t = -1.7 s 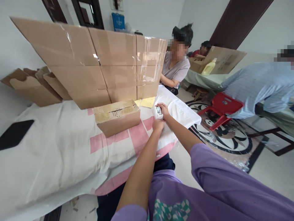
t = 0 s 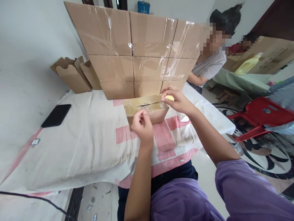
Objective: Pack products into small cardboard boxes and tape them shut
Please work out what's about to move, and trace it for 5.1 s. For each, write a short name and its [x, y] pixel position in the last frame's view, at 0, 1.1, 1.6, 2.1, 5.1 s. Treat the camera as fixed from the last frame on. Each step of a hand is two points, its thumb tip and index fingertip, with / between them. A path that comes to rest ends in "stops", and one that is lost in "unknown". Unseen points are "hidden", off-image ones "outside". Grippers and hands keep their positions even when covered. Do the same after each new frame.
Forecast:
strip of clear tape: [153, 105] [145, 104] [146, 104] [147, 102] hidden
left hand: [144, 113]/[145, 111] [158, 115]/[156, 105] stops
right hand: [161, 99]/[162, 102] [151, 100]/[151, 103] [151, 101]/[152, 102] [154, 101]/[156, 98] [160, 102]/[158, 106]

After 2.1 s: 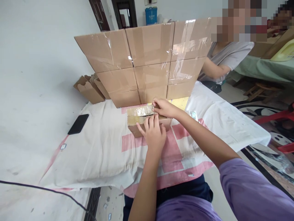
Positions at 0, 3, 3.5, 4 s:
right hand: [155, 109]/[157, 107] [164, 108]/[162, 112] stops

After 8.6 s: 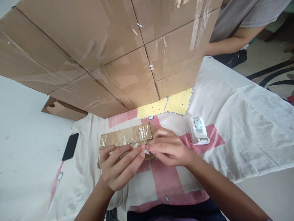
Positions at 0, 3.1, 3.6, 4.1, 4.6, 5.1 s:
small taped cardboard box: [127, 145] [127, 151] [136, 141] [132, 143] [127, 146] [125, 146]
small blue-edged white sticker: [146, 149] [144, 144] [151, 139] [165, 138] [151, 157] [147, 164]
left hand: [136, 152]/[141, 156] [135, 151]/[141, 147] [134, 141]/[139, 135] [113, 129]/[116, 125] [110, 130]/[114, 127] [109, 131]/[111, 134]
right hand: [152, 149]/[146, 152] [164, 129]/[162, 131] [158, 145]/[157, 147] [165, 141]/[170, 146] [154, 160]/[156, 160] [143, 168]/[149, 166]

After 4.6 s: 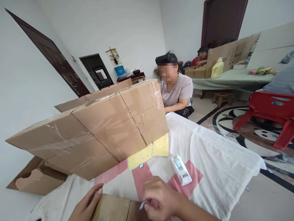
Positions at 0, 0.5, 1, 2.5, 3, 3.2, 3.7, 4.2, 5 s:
small taped cardboard box: [117, 210] [115, 210] hidden [113, 211] [110, 209] [111, 210] outside outside outside
small blue-edged white sticker: [143, 205] [141, 217] hidden [135, 215] [132, 216] [132, 212] [133, 218] outside outside
left hand: [100, 189]/[103, 185] [99, 189]/[100, 195] unknown
right hand: [147, 208]/[148, 206] outside/[143, 220] outside [137, 217]/[138, 219] [131, 218]/[135, 220] [131, 214]/[136, 214] outside/[127, 198] outside/[122, 205] outside/[131, 214]

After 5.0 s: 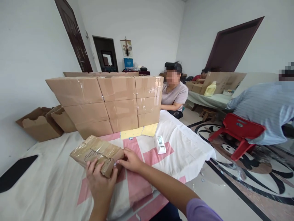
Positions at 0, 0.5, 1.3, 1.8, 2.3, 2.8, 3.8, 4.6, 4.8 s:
small taped cardboard box: [98, 157] [98, 156] [167, 110] [169, 115] [168, 112] [167, 114] [167, 114] hidden hidden
left hand: [116, 165]/[104, 162] [116, 167]/[103, 162] [166, 127]/[165, 118] [170, 122]/[168, 116] [170, 118]/[166, 111] [149, 129]/[149, 132] [78, 135]/[78, 143] [52, 130]/[30, 131] [52, 129]/[30, 131]
right hand: [115, 164]/[120, 158] [115, 165]/[119, 158] [170, 128]/[172, 128] [172, 123]/[175, 122] [174, 126]/[177, 122] [175, 125]/[173, 127] [156, 120]/[162, 126] [49, 131]/[57, 125] [57, 127]/[65, 121]

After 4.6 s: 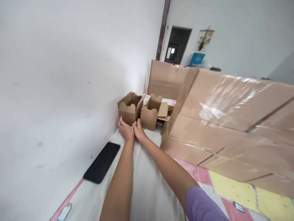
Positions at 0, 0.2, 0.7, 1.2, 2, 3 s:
open cardboard box with notched flaps: [130, 109] [129, 110] [131, 109] [131, 107] [134, 103] [139, 103]
left hand: [133, 123]/[120, 118] [134, 122]/[121, 118] [131, 120]/[118, 118] [135, 120]/[123, 113] [132, 107]/[124, 102] [136, 101]/[134, 103]
right hand: [132, 123]/[136, 118] [137, 121]/[142, 115] [142, 114]/[142, 112] [143, 119]/[142, 116] [143, 119]/[142, 115] [139, 117]/[143, 112]

